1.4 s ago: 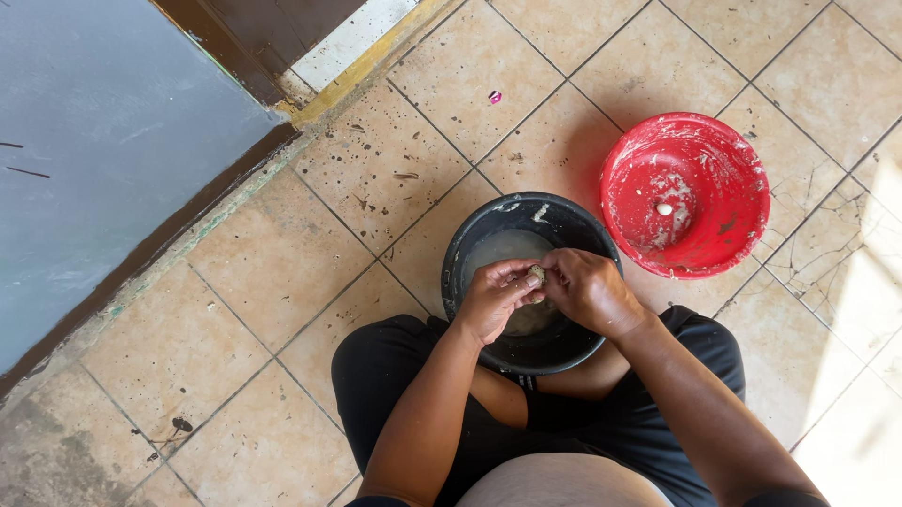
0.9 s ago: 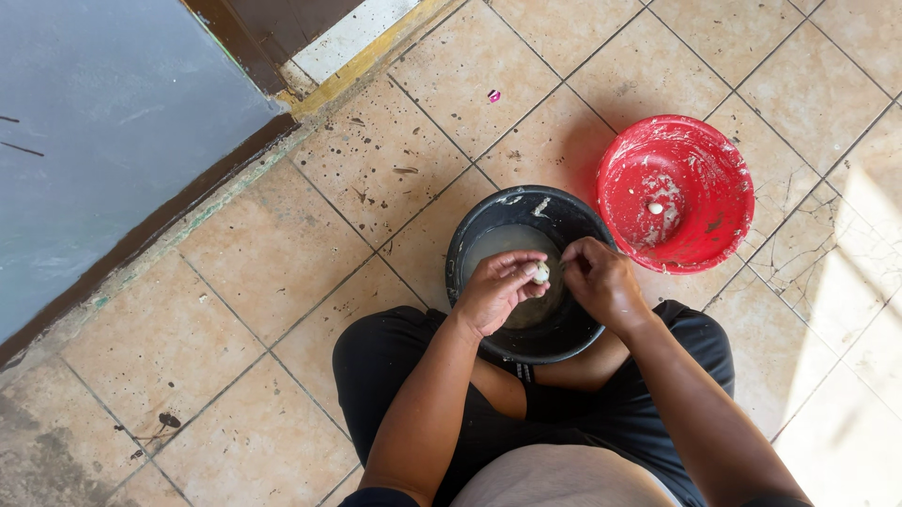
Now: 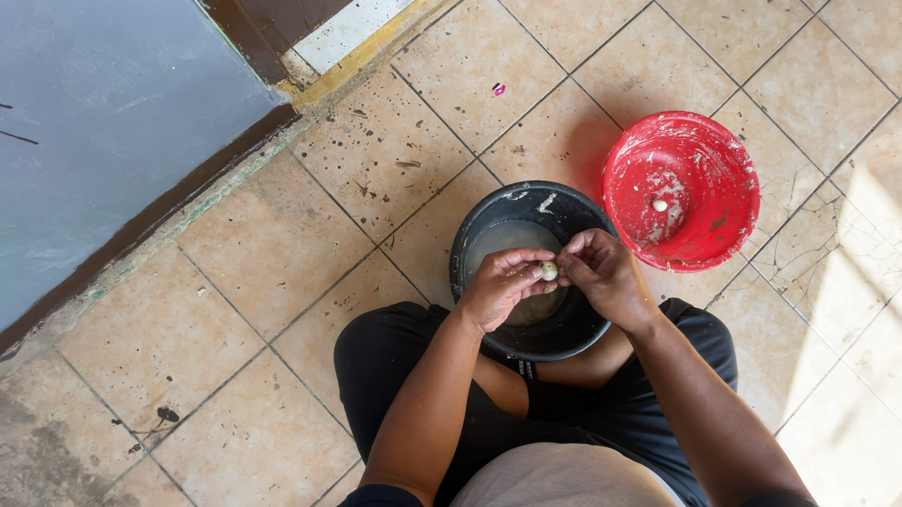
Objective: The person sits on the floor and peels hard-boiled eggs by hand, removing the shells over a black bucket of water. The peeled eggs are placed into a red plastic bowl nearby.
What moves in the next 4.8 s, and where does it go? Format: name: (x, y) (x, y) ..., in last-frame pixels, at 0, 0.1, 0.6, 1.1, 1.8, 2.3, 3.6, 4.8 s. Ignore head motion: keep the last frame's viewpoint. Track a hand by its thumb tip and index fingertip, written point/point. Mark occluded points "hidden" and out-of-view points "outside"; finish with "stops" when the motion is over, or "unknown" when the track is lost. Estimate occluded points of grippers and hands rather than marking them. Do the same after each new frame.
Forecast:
left hand: (538, 272)/(552, 261) (541, 270)/(555, 259) (536, 265)/(534, 252) (544, 273)/(533, 258) (533, 264)/(544, 249) (538, 269)/(539, 260) (542, 275)/(544, 260) (536, 264)/(528, 230)
right hand: (566, 257)/(566, 252) (567, 257)/(566, 253) (550, 269)/(553, 256) (553, 262)/(556, 252) (574, 257)/(569, 249) (564, 266)/(560, 261) (558, 265)/(554, 256) (611, 253)/(610, 248)

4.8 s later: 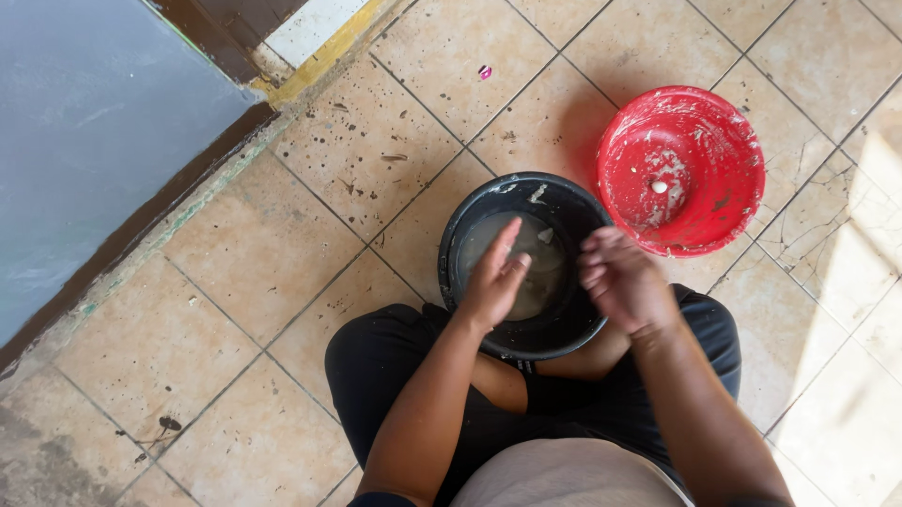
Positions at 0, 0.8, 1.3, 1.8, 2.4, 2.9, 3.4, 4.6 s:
left hand: (528, 258)/(519, 222) (499, 244)/(498, 228) (529, 256)/(528, 237) (532, 264)/(532, 246) (530, 264)/(535, 245) (533, 269)/(531, 254) (532, 265)/(541, 251) (539, 274)/(533, 260)
right hand: (605, 244)/(604, 240) (510, 282)/(510, 275) (537, 253)/(531, 247) (542, 255)/(549, 245) (563, 241)/(562, 232) (547, 264)/(547, 253) (556, 256)/(557, 248) (551, 257)/(555, 250)

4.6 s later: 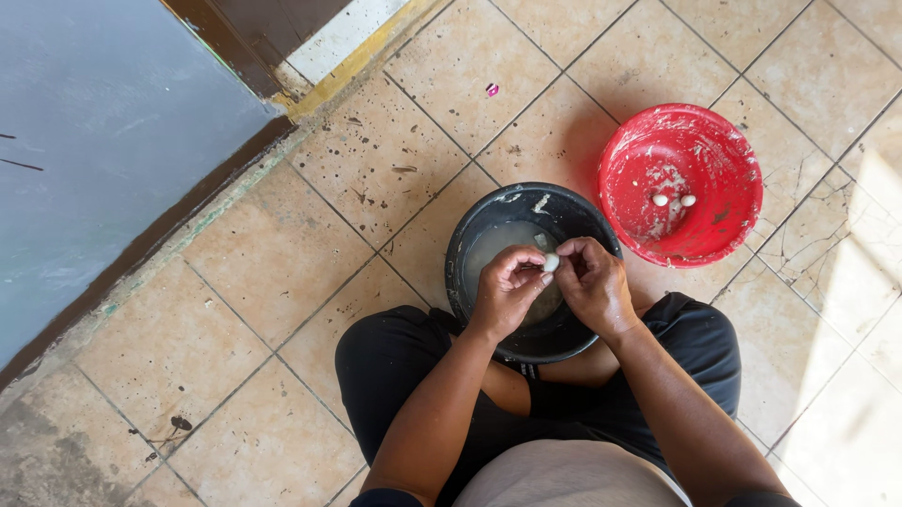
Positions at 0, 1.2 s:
right hand: (560, 259)/(564, 253) (544, 277)/(542, 250)

